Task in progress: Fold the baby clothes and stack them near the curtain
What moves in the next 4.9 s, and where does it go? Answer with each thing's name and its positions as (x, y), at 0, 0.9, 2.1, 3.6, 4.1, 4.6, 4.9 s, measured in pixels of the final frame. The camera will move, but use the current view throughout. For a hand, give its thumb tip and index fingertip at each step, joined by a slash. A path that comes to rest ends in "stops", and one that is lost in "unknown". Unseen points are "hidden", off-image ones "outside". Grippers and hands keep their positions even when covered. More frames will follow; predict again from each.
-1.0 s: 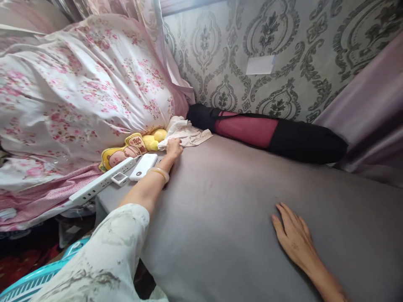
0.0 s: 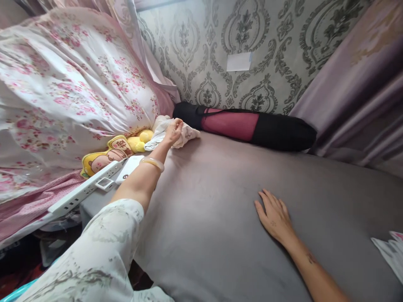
white patterned long-sleeve baby shirt: (184, 134) (226, 173) (258, 194) (262, 186) (261, 161) (270, 170) (268, 158)
left hand: (183, 124)/(184, 126) (246, 157)/(243, 164) (256, 168)/(256, 169) (242, 158)/(233, 163) (237, 114)/(236, 115) (243, 112)/(233, 119) (248, 114)/(237, 123)
right hand: (258, 203)/(259, 194) (253, 167)/(249, 165) (270, 175)/(266, 176) (289, 176)/(286, 180) (339, 137)/(331, 136) (331, 130)/(326, 130) (330, 129)/(325, 131)

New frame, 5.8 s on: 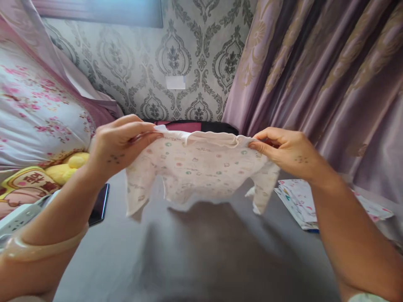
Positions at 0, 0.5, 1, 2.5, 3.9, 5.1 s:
white patterned long-sleeve baby shirt: (203, 168) (196, 211) (196, 207) (199, 187) (201, 185) (197, 181)
left hand: (158, 136)/(159, 134) (182, 169)/(177, 171) (180, 168)/(180, 170) (192, 158)/(190, 157) (217, 169)/(221, 168) (228, 186)/(224, 184)
right hand: (250, 142)/(249, 144) (215, 172)/(221, 175) (215, 171)/(217, 173) (209, 159)/(211, 158) (257, 174)/(255, 170) (241, 170)/(237, 171)

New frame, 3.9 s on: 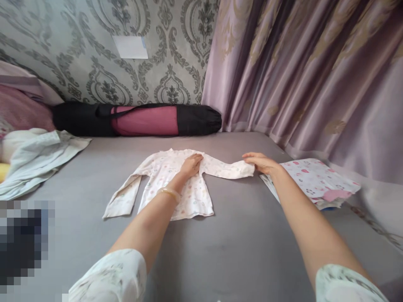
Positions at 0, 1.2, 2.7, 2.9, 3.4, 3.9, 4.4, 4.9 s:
white patterned long-sleeve baby shirt: (181, 186) (175, 183) (176, 188) (176, 187) (178, 186) (178, 186) (177, 185) (174, 181)
left hand: (200, 161)/(205, 159) (213, 181)/(209, 178) (219, 213)/(217, 217) (219, 213)/(218, 217) (218, 212)/(219, 215) (217, 212)/(219, 214) (219, 213)/(219, 214) (188, 196)/(192, 194)
right hand: (243, 162)/(241, 158) (226, 160)/(223, 161) (197, 162)/(202, 156) (197, 162)/(202, 155) (233, 161)/(235, 159) (248, 164)/(249, 164) (223, 162)/(224, 154) (210, 160)/(213, 154)

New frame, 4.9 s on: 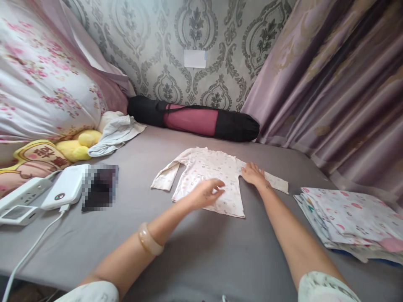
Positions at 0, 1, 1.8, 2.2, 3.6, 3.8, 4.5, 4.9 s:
left hand: (222, 191)/(224, 190) (155, 161)/(157, 160) (147, 156)/(142, 159) (146, 152)/(144, 153) (181, 164)/(177, 169) (186, 165)/(181, 169) (183, 165)/(181, 165) (183, 175)/(176, 178)
right hand: (241, 166)/(244, 162) (192, 155)/(193, 150) (192, 152)/(190, 152) (191, 153)/(191, 151) (218, 166)/(213, 164) (235, 181)/(232, 183) (240, 205)/(242, 210) (240, 207)/(243, 213)

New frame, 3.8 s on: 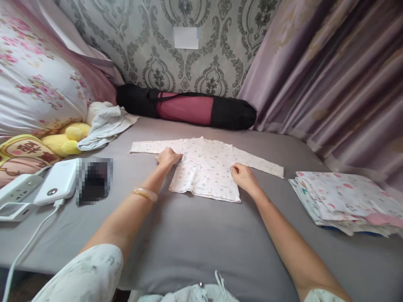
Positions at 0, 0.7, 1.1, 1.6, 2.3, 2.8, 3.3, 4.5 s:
left hand: (182, 155)/(178, 159) (179, 155)/(178, 155) (179, 165)/(173, 169) (179, 174)/(172, 179) (189, 168)/(190, 165) (204, 168)/(199, 157) (204, 149)/(203, 148) (208, 146)/(203, 140)
right hand: (232, 169)/(229, 171) (237, 191)/(239, 195) (237, 193)/(240, 199) (238, 193)/(241, 198) (230, 177)/(226, 174) unknown

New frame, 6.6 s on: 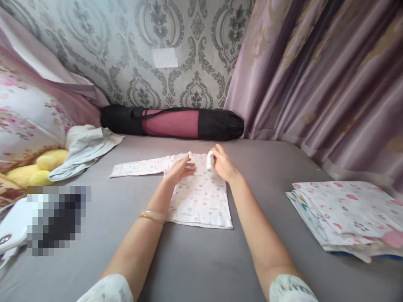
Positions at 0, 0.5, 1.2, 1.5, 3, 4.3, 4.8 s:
white patterned long-sleeve baby shirt: (198, 190) (196, 189) (196, 188) (196, 188) (193, 188) stops
left hand: (189, 153)/(192, 159) (196, 167)/(196, 162) (183, 155)/(182, 152) (182, 161)/(181, 157) (183, 167)/(184, 164) (166, 164)/(170, 160) (165, 163)/(170, 161)
right hand: (214, 148)/(215, 144) (244, 144)/(230, 143) (232, 152)/(226, 152) (214, 166)/(214, 158) (200, 164)/(207, 157) (171, 165)/(176, 158) (170, 160)/(176, 155)

